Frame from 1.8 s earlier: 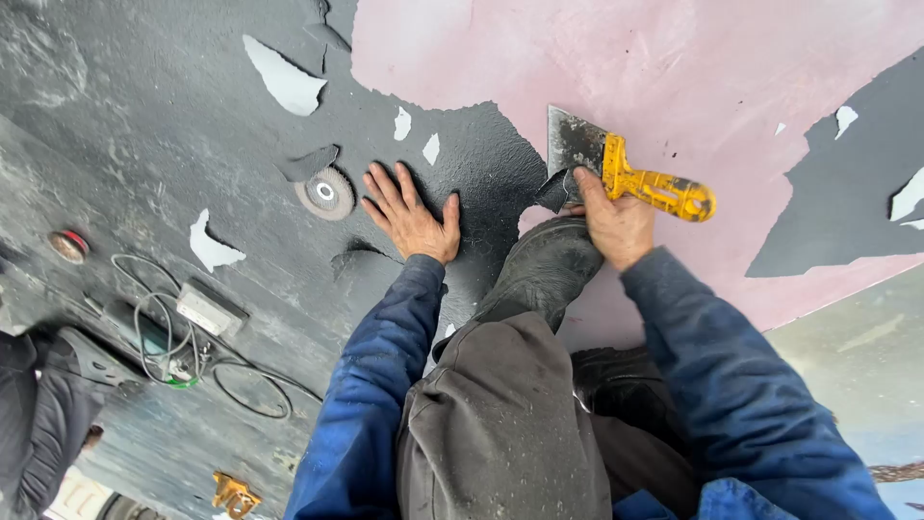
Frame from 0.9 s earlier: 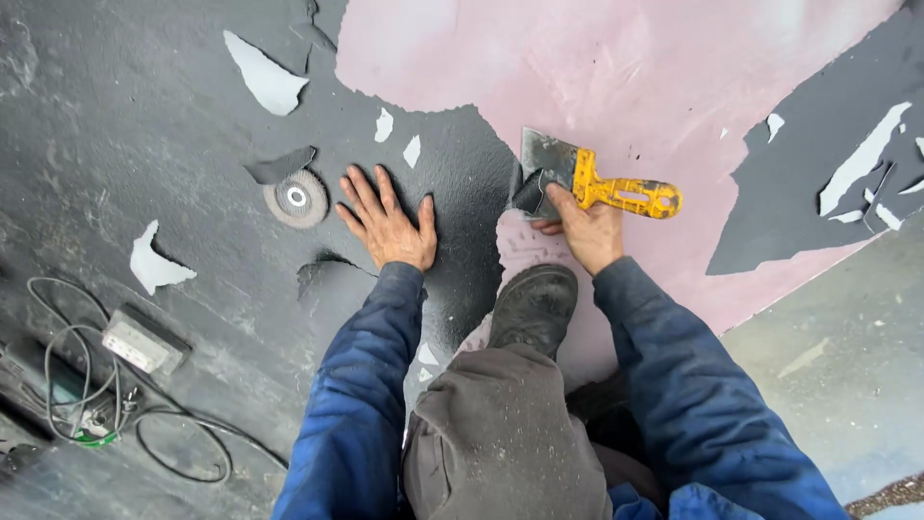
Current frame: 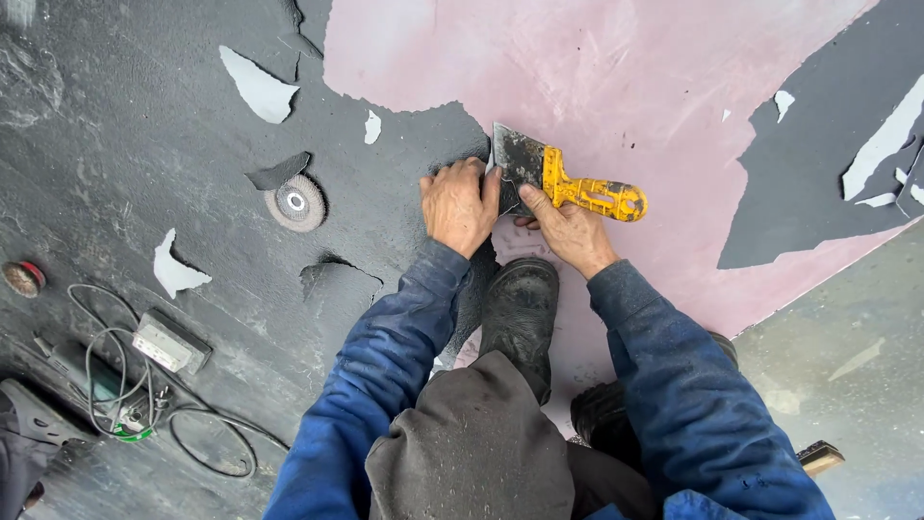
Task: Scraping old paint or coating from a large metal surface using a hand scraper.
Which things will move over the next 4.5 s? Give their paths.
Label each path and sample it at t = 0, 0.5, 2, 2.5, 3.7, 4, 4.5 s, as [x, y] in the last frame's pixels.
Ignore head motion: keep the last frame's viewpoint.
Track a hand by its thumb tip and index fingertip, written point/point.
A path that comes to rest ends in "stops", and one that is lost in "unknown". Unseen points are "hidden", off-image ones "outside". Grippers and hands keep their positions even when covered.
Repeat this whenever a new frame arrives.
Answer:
yellow-handled scraper: [556, 176] [573, 174] [494, 174] [452, 198] [411, 237] [471, 212] [402, 208]
long narrow strip of paint: [481, 156] [454, 170] [222, 299] stops
large rounded sheet of paint: hidden hidden [414, 194] [413, 188] [27, 272] [103, 54] [103, 54]
left hand: [497, 172]/[482, 179] [455, 194]/[444, 212] [404, 239]/[365, 215] [412, 191]/[417, 208] outside/[8, 358] [264, 275]/[239, 269] [323, 273]/[283, 273]
right hand: [526, 192]/[520, 195] [543, 187]/[541, 185] [475, 192]/[480, 192] [460, 224]/[452, 214] [411, 258]/[436, 272] [453, 235]/[461, 251] [378, 225]/[385, 227]

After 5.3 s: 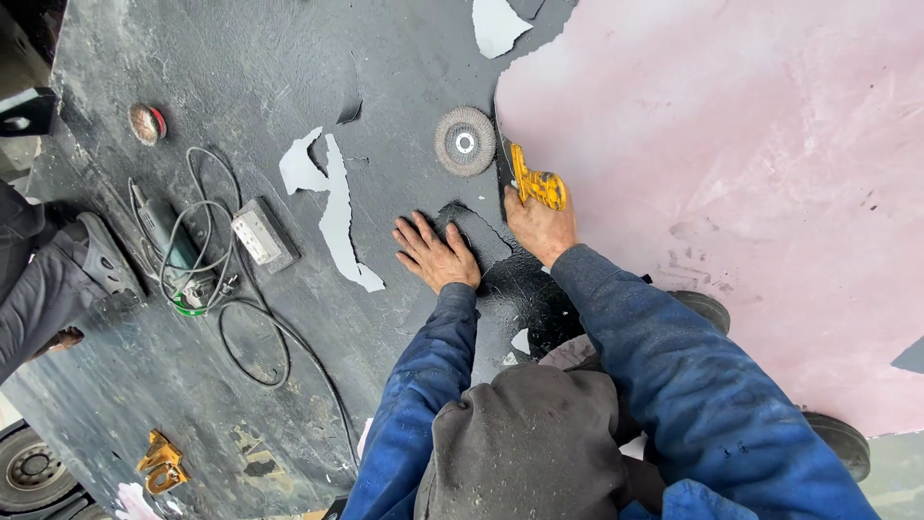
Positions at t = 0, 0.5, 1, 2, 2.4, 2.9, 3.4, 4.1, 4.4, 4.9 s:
yellow-handled scraper: [525, 179] [603, 238] outside [894, 436] outside [826, 406] [877, 407] [844, 436] [923, 411] [901, 422]
round abrasive flap disc: [465, 142] [454, 152] [532, 200] hidden hidden hidden hidden hidden hidden hidden
left hand: [451, 225]/[412, 211] [453, 173]/[403, 158] [527, 175]/[517, 171] outside [873, 298]/[853, 263] [859, 383]/[813, 383] [906, 377]/[875, 375] [866, 407]/[827, 409] outside/[901, 385] [912, 389]/[891, 387]
right hand: [510, 194]/[520, 203] [599, 258]/[601, 249] outside [875, 452]/[860, 431] outside/[916, 415] [855, 419]/[895, 394] [906, 422]/outside [875, 444]/[914, 418] outside outside

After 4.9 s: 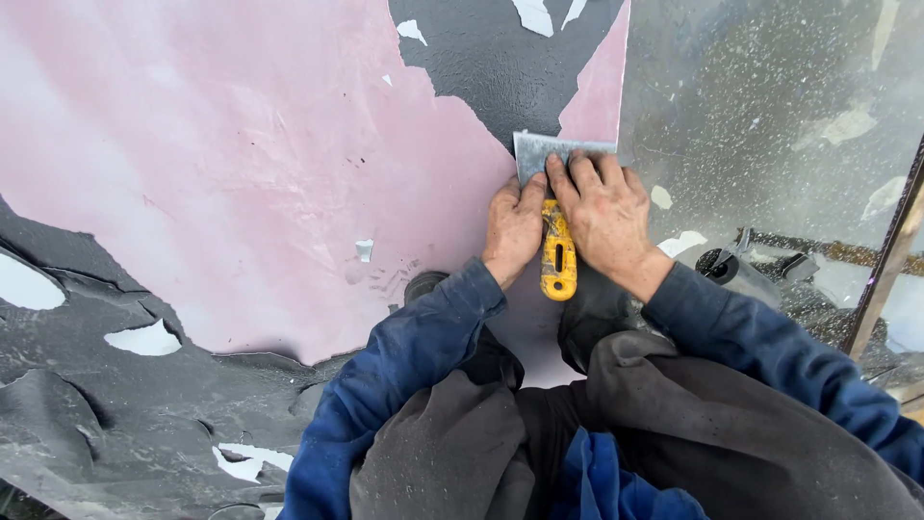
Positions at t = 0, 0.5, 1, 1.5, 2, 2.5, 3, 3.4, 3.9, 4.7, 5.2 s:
yellow-handled scraper: [559, 214] [542, 242] [477, 212] [384, 127] [379, 102] outside outside [692, 32] outside outside outside
left hand: [539, 185]/[547, 184] [526, 202]/[533, 212] [457, 171]/[464, 189] [387, 74]/[399, 90] [377, 33]/[394, 53] outside outside [341, 51]/outside outside outside outside
right hand: [567, 197]/[553, 156] [551, 233]/[539, 191] [499, 205]/[481, 163] [424, 130]/[412, 86] [409, 94]/[402, 58] outside outside [664, 9]/outside outside outside outside

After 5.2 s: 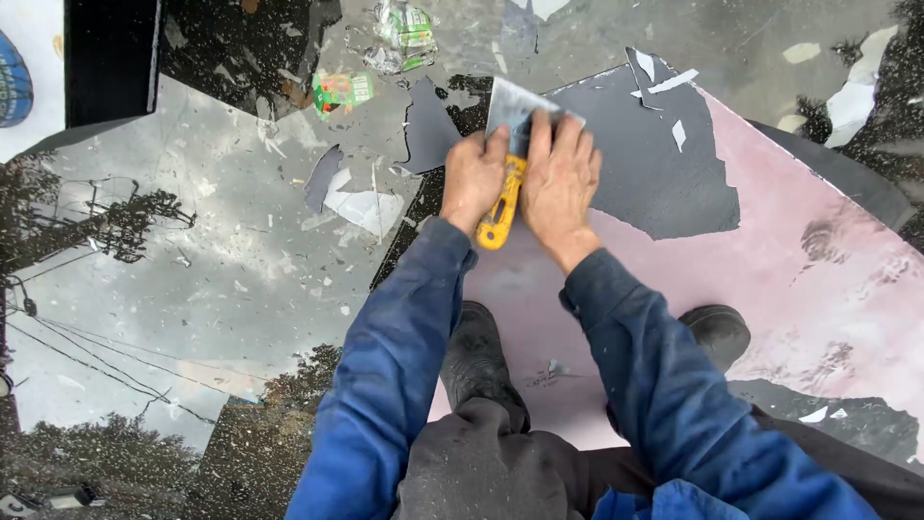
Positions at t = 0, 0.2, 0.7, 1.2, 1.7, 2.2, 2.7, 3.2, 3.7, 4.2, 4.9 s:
yellow-handled scraper: [514, 166] [605, 115] [557, 264] [580, 208] [604, 97] [553, 242] [562, 244] [563, 230] [565, 183] [596, 227] [577, 259]
left hand: [502, 127]/[496, 153] [601, 64]/[584, 97] [546, 228]/[539, 242] [564, 165]/[558, 177] [589, 42]/[583, 69] [532, 205]/[534, 216] [527, 230]/[530, 232] [521, 223]/[526, 232] [523, 181]/[525, 182] [476, 185]/[469, 177] [580, 218]/[574, 220]
right hand: [535, 149]/[545, 108] [625, 95]/[627, 40] [567, 248]/[559, 209] [603, 180]/[609, 138] [640, 78]/[643, 10] [565, 220]/[547, 185] [592, 227]/[576, 176] [554, 241]/[552, 215] [550, 172]/[551, 166] [580, 226]/[583, 205] [586, 247]/[593, 211]

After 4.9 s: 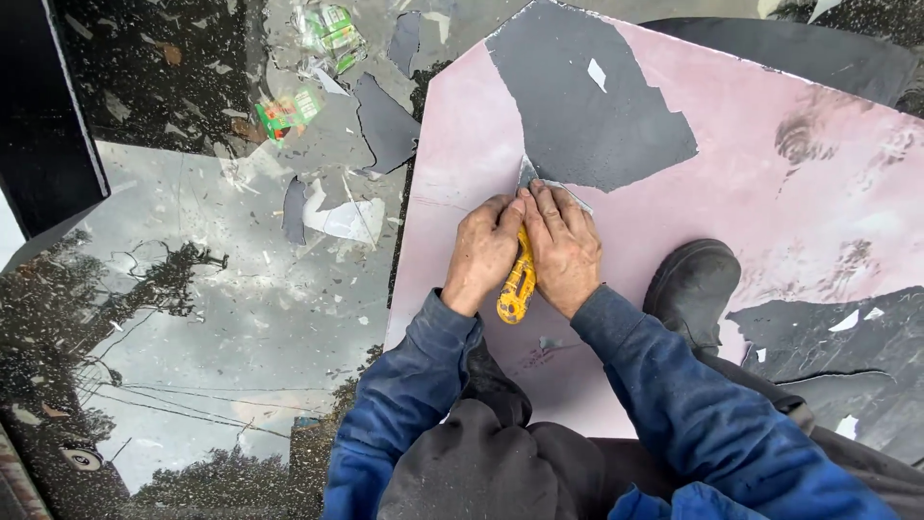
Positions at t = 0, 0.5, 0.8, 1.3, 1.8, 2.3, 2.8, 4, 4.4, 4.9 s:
yellow-handled scraper: [525, 243] [532, 200] [540, 184] [670, 12] [563, 263] [576, 257] [571, 235] outside [686, 222] [658, 206]
left hand: [515, 201]/[515, 201] [519, 145]/[522, 151] [527, 124]/[529, 135] [514, 94]/[527, 87] [515, 226]/[540, 238] [567, 210]/[564, 222] [569, 179]/[564, 197] [469, 169]/[439, 144] [455, 181]/[411, 157] [457, 177]/[410, 153]
right hand: [533, 228]/[527, 190] [530, 174]/[535, 147] [545, 143]/[545, 104] [655, 8]/outside [565, 258]/[573, 210] [579, 234]/[577, 196] [569, 201]/[575, 164] outside [681, 211]/[704, 156] [662, 201]/[658, 160]

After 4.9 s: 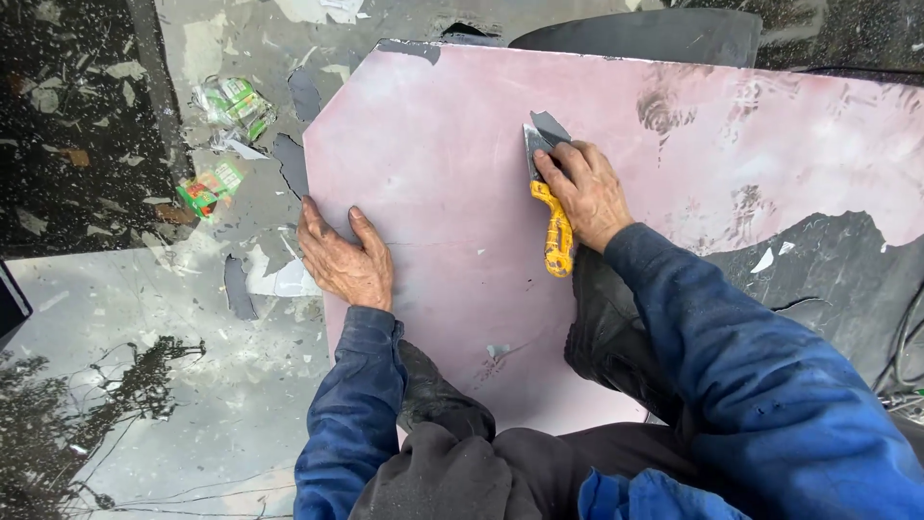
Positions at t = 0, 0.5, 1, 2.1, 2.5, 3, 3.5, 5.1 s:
yellow-handled scraper: [550, 195] [513, 180] [454, 123] [387, 97] [420, 123] [534, 113] [681, 85] outside
left hand: [356, 212]/[304, 200] [357, 208]/[302, 200] [359, 215]/[303, 204] [361, 209]/[305, 198] [359, 207]/[303, 196] [360, 206]/[302, 196] [349, 209]/[303, 201] [344, 360]/[339, 353]
right hand: [554, 189]/[536, 154] [511, 165]/[482, 131] [450, 114]/[416, 85] [400, 101]/[366, 65] [430, 104]/[402, 66] [553, 117]/[547, 64] [657, 101]/[676, 70] outside/[199, 519]

